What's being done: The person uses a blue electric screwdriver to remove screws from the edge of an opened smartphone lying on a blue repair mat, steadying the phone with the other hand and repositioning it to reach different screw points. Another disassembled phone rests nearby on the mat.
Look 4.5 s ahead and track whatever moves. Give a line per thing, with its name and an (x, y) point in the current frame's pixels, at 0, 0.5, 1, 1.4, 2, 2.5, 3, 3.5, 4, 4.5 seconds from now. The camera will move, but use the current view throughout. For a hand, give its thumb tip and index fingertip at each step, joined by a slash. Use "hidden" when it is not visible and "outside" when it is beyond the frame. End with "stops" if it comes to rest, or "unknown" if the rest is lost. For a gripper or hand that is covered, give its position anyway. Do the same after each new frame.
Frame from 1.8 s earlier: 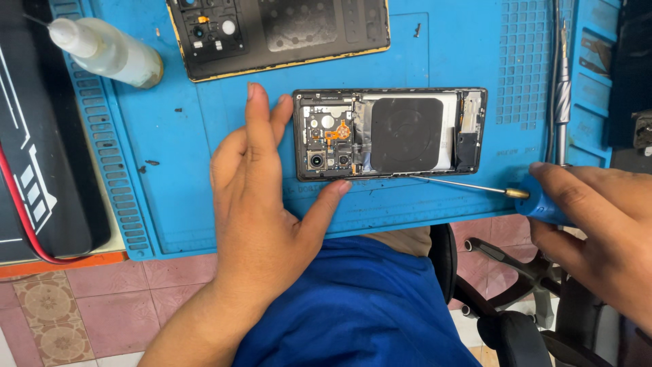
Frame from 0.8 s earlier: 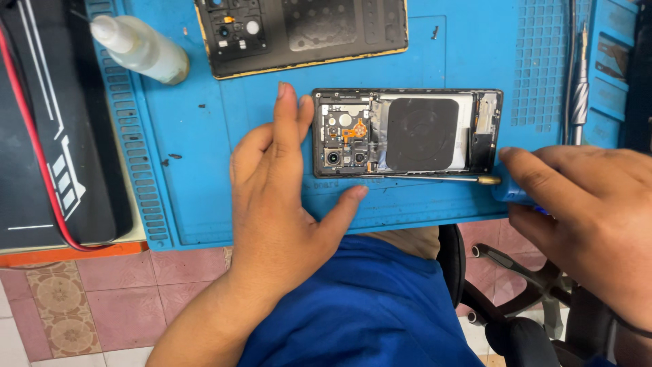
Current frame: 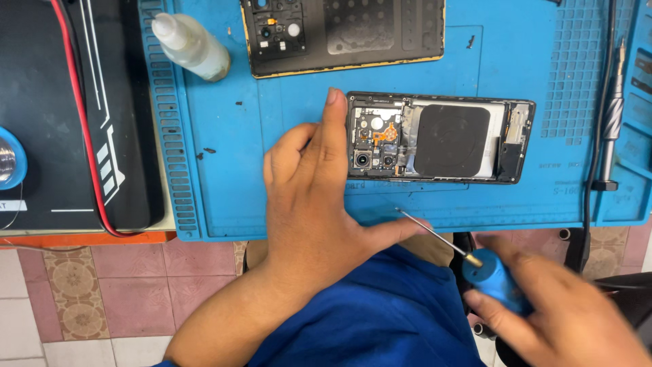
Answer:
blue electric screwdriver: (489, 275) (441, 274) (437, 273) (430, 271) (422, 273) (420, 273) (414, 271) (413, 270) stops
left hand: (423, 228)/(333, 95) (423, 228)/(338, 103) (417, 218)/(342, 103) (418, 215)/(341, 103) (418, 211)/(346, 101) (414, 211)/(339, 102) (412, 207)/(339, 100) (404, 208)/(339, 103) (396, 200)/(334, 100) (396, 205)/(336, 105)
right hand: (476, 298)/(488, 236) (425, 293)/(444, 250) (423, 294)/(438, 249) (415, 292)/(433, 248) (407, 293)/(425, 248) (405, 292)/(422, 247) (398, 293)/(411, 250) (399, 291)/(410, 249) (396, 287)/(410, 246) (399, 289)/(415, 243)

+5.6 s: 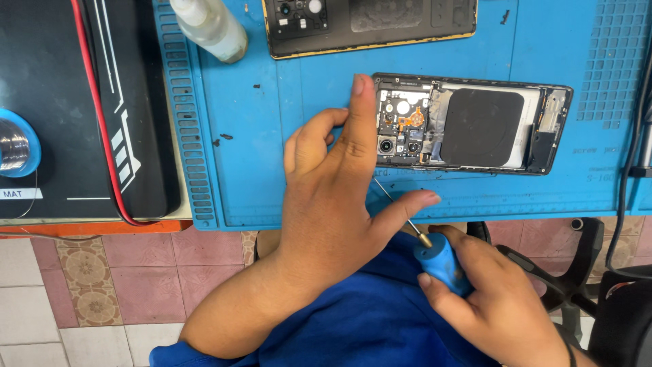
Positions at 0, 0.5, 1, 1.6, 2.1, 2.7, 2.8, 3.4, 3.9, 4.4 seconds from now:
blue electric screwdriver: (438, 258) (550, 212) (562, 207) (522, 206) (536, 201) (541, 304) (544, 314) (593, 259) (613, 236) (613, 215)
left hand: (434, 201)/(359, 81) (450, 208)/(355, 77) (449, 199)/(358, 77) (437, 205)/(359, 84) (438, 207)/(358, 85) (395, 314)/(386, 300) (399, 323)/(399, 309) (246, 181)/(248, 168) (253, 166)/(239, 128) (473, 219)/(436, 78)
right hand: (426, 285)/(438, 238) (550, 236)/(546, 176) (562, 234)/(559, 168) (524, 245)/(524, 159) (547, 222)/(522, 153) (545, 326)/(515, 262) (550, 336)/(519, 273) (568, 289)/(575, 217) (576, 266)/(591, 196) (600, 235)/(608, 176)

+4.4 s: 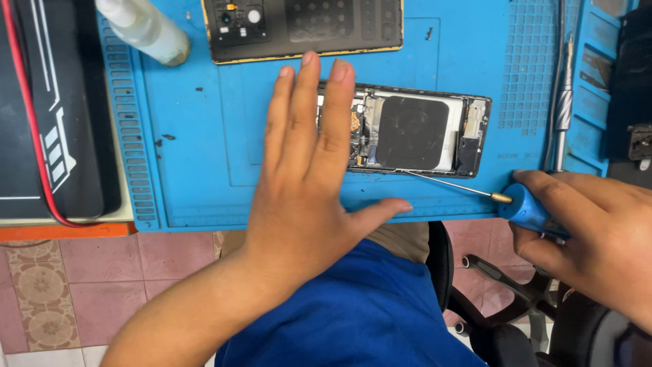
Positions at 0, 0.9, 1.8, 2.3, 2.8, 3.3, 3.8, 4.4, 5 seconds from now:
blue electric screwdriver: (526, 208) (517, 203) (519, 202) (522, 202) (508, 199) (503, 189) (514, 192) (501, 192) (518, 233)
left hand: (396, 209)/(337, 70) (427, 183)/(335, 64) (435, 189)/(357, 64) (438, 191)/(349, 64) (433, 191)/(340, 59) (428, 188)/(329, 56) (426, 189)/(324, 57) (425, 190)/(323, 62) (426, 199)/(322, 63)
right hand: (518, 227)/(519, 172) (515, 236)/(516, 169) (516, 231)/(515, 168) (515, 225)/(515, 167) (505, 225)/(503, 165) (503, 210)/(493, 151) (510, 212)/(500, 153) (504, 214)/(495, 158) (507, 258)/(520, 192)

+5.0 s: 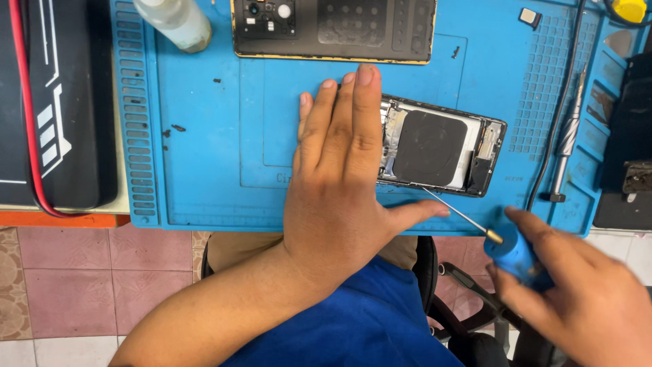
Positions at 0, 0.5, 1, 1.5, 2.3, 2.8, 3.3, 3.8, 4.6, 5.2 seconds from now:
blue electric screwdriver: (512, 252) (439, 284) (425, 285) (432, 284) (430, 279) (418, 276) (426, 290) (567, 252) (555, 225) (542, 221)
opened smartphone with exposed battery: (415, 143) (413, 142) (410, 141) (415, 137) (418, 134) (418, 135) (421, 135) (418, 140) (420, 127) (419, 126)
left hand: (441, 218)/(363, 76) (443, 225)/(367, 79) (434, 224)/(369, 81) (435, 217)/(359, 80) (437, 206)/(370, 83) (431, 204)/(366, 87) (437, 214)/(362, 83) (391, 186)/(352, 75) (435, 199)/(416, 91) (445, 194)/(442, 104)
right hand: (500, 274)/(518, 214) (422, 301)/(448, 264) (407, 299)/(436, 267) (413, 297)/(440, 263) (410, 292)/(438, 262) (398, 288)/(425, 265) (408, 306)/(433, 269) (546, 271)/(576, 223) (540, 243)/(559, 193) (535, 245)/(548, 190)

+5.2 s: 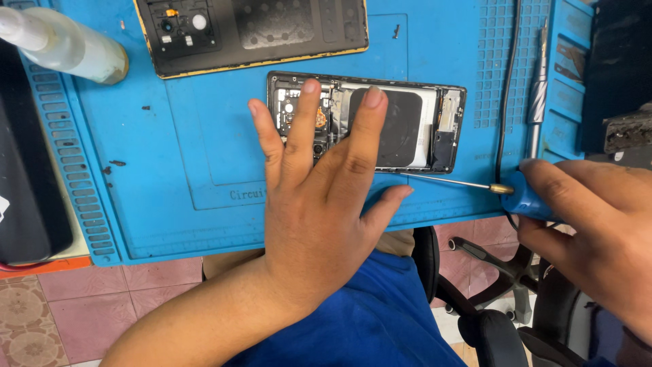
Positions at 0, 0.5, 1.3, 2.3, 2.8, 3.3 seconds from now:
blue electric screwdriver: (525, 196) (520, 186) (520, 187) (463, 276) (454, 326) (487, 285)
opened smartphone with exposed battery: (366, 122) (365, 123) (368, 126) (376, 139) stops
left hand: (411, 187)/(375, 100) (414, 183)/(370, 103) (414, 180)/(371, 105) (359, 286)/(356, 244) (330, 365)/(332, 347) (251, 247)/(216, 270)
right hand: (522, 221)/(525, 163) (519, 209)/(520, 155) (518, 206)/(521, 155) (457, 306)/(450, 249) (455, 362)/(430, 309) (478, 315)/(471, 265)

